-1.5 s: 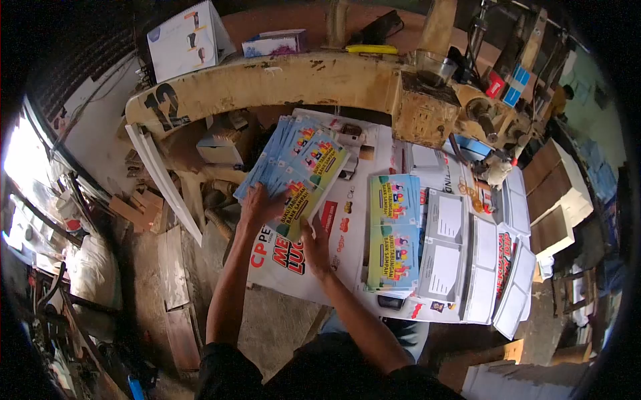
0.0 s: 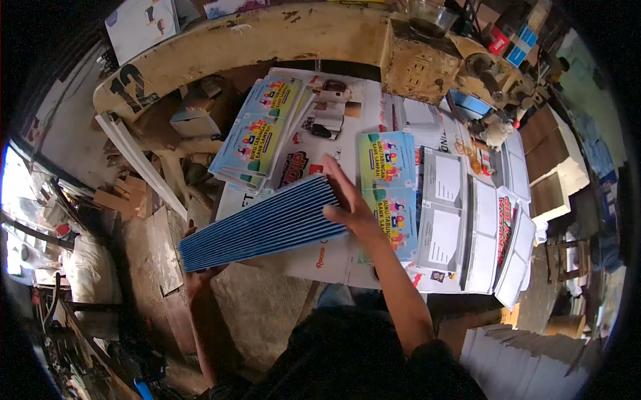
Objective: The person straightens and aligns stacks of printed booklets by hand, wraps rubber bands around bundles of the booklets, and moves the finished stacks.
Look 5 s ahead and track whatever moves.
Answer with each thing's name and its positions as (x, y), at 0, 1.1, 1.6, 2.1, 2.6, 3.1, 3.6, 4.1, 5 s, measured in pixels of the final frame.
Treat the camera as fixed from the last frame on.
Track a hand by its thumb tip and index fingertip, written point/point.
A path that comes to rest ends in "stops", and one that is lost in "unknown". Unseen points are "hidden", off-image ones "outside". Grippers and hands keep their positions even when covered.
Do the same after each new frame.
stack of blue and yellow booklets: (265, 225) (245, 220) (253, 235) (291, 198) (284, 186) (272, 164) (269, 205) (277, 206) (257, 197)
left hand: (220, 254)/(190, 230) (230, 263)/(200, 233) (190, 245)/(177, 234) (286, 247)/(259, 214) (295, 239)/(280, 211) (293, 254)/(257, 215) (297, 259)/(277, 226) (297, 260)/(281, 230) (295, 243)/(275, 221)
right hand: (323, 214)/(331, 157) (267, 241)/(239, 179) (278, 239)/(266, 212) (297, 247)/(300, 212) (342, 225)/(337, 147) (240, 307)/(149, 217) (246, 297)/(142, 124) (272, 290)/(140, 128) (285, 253)/(213, 132)

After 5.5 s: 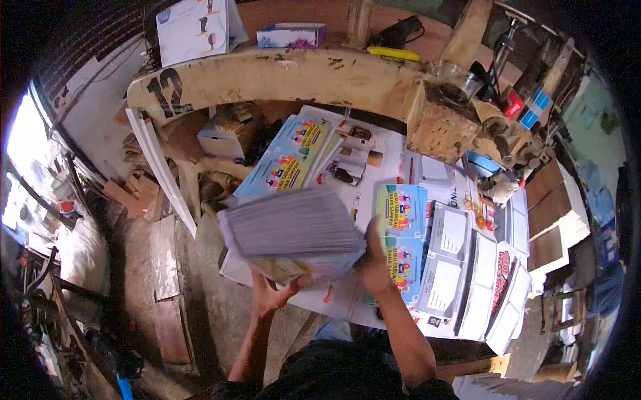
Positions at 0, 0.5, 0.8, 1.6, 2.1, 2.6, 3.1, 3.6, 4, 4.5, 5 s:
stack of blue and yellow booklets: (295, 235) (309, 226) (306, 226) (294, 251) (289, 247) (304, 245) (298, 296) (267, 257) (284, 257) (281, 249) (286, 255)
left hand: (301, 277)/(288, 256) (318, 268)/(305, 247) (314, 274)/(306, 257) (310, 287)/(300, 268) (314, 291)/(298, 266) (315, 295)/(306, 273) (218, 310)/(216, 295) (214, 280)/(194, 249) (243, 280)/(222, 254) (219, 263)/(197, 247) (233, 262)/(222, 247)
right hand: (363, 238)/(365, 209) (348, 239)/(348, 210) (347, 254)/(333, 237) (318, 299)/(344, 244) (292, 300)/(282, 201) (308, 282)/(287, 182) (333, 301)/(350, 269) (336, 269)/(345, 249) (323, 280)/(357, 238) (345, 262)/(357, 238) (347, 265)/(348, 244)

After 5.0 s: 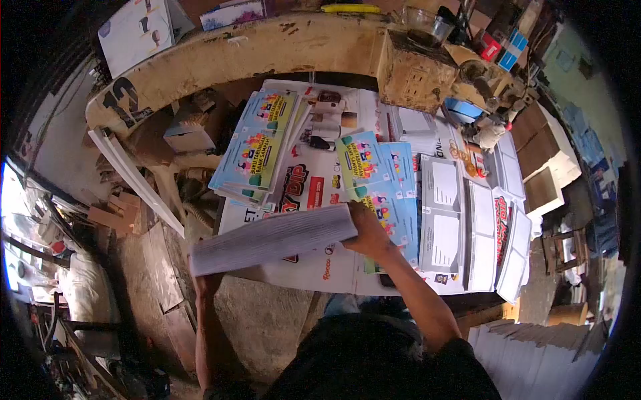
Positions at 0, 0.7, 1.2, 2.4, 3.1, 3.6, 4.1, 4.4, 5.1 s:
stack of blue and yellow booklets: (274, 238) (271, 240) (273, 243) (278, 246) (248, 253) (254, 238) (263, 249) (262, 246) (266, 267)
left hand: (223, 257)/(209, 244) (208, 258)/(176, 240) (224, 267)/(177, 231) (267, 254)/(278, 229) (267, 278)/(251, 255) (283, 271)/(263, 248) (284, 269)/(265, 256) (287, 270)/(266, 254) (176, 301)/(182, 274)
right hand: (340, 237)/(337, 214) (339, 237)/(338, 209) (328, 256)/(331, 218) (332, 257)/(338, 228) (309, 275)/(304, 211) (292, 275)/(300, 214) (303, 271)/(298, 256) (303, 272)/(297, 255) (306, 269)/(283, 231)

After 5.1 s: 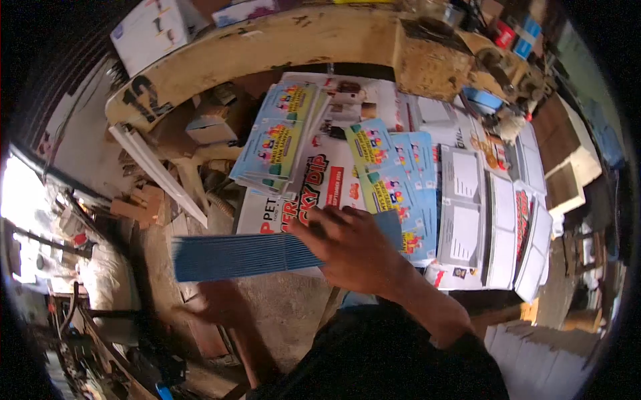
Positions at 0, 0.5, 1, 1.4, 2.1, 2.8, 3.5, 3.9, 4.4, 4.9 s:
stack of blue and yellow booklets: (280, 252) (301, 245) (314, 250) (288, 279) (304, 239) (292, 245) (301, 244) (301, 243) (303, 243) (311, 241)
left hand: (193, 286)/(201, 260) (300, 255)/(287, 230) (285, 255)/(271, 245) (277, 254)/(271, 241) (298, 251)/(291, 220) (246, 233)/(226, 197) (306, 259)/(296, 229) (300, 255)/(298, 233) stops
right hand: (320, 256)/(297, 217) (318, 248)/(296, 221) (365, 266)/(367, 219) (331, 306)/(312, 261) (365, 257)/(373, 194) (338, 247)/(316, 216) (330, 259)/(312, 219) (324, 251)/(311, 227) (338, 243)/(327, 221) (364, 232)/(351, 213)

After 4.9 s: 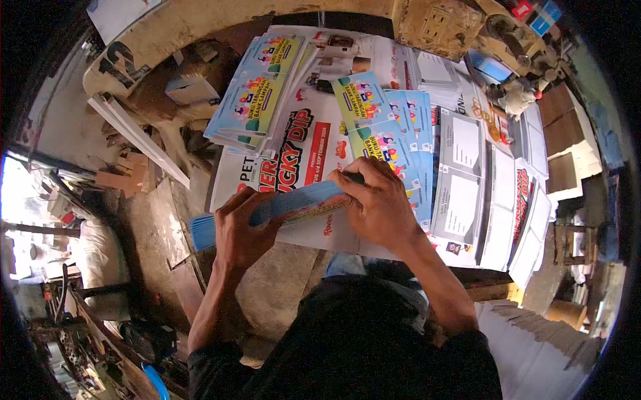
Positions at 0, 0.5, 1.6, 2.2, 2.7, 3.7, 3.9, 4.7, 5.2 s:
stack of blue and yellow booklets: (288, 205) (297, 201) (542, 207) (526, 223) stops
stack of blue and yellow booklets: (255, 88) (255, 88) (255, 88) (255, 88) (255, 88) (264, 87) (263, 88) (293, 169) (271, 188)
loose pile of blue and yellow booklet covers: (386, 140) (386, 140) (386, 140) (386, 140) (386, 140) (401, 153) stops
left hand: (281, 219)/(272, 196) (241, 228)/(219, 213) (250, 188)/(241, 163) (288, 193)/(278, 183) (237, 151)/(230, 142) (253, 112)/(234, 103) (256, 111)/(230, 99) (233, 201)/(223, 167) (205, 222)/(188, 185)
right hand: (350, 196)/(335, 174) (355, 202)/(348, 169) (529, 221)/(530, 209) (531, 226)/(522, 225) (545, 258)/(541, 249) (375, 222)/(405, 188) (375, 221)/(409, 185) (361, 188)/(395, 140) (343, 195)/(349, 148)

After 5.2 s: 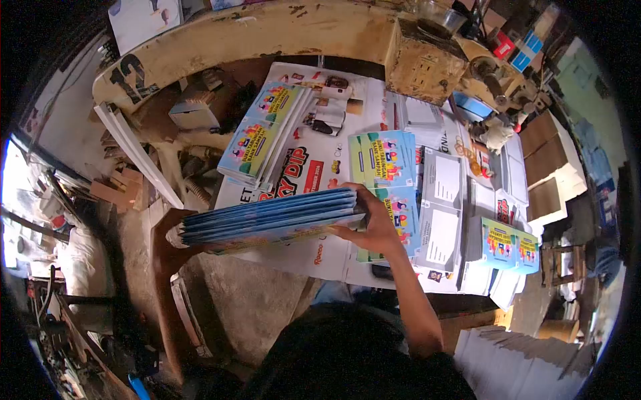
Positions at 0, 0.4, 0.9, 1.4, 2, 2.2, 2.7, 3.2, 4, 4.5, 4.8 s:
stack of blue and yellow booklets: (270, 218) (261, 222) (266, 219) (243, 221) (296, 184) (302, 184) (287, 196) (280, 210) (274, 204) (285, 195) (269, 192)
left hand: (205, 245)/(192, 208) (221, 254)/(201, 210) (233, 260)/(216, 224) (180, 229)/(166, 212) (309, 249)/(285, 210) (306, 254)/(281, 215) (307, 266)/(268, 220) (306, 257)/(290, 229) (310, 258)/(285, 224) (308, 262)/(268, 221) (305, 254)/(264, 212)
right hand: (333, 227)/(341, 186) (310, 250)/(334, 156) (262, 253)/(229, 198) (276, 242)/(270, 202) (325, 255)/(334, 166) (263, 341)/(337, 72) (266, 299)/(150, 118) (295, 284)/(206, 125) (288, 277)/(194, 127) (266, 303)/(172, 129) (272, 288)/(190, 111)

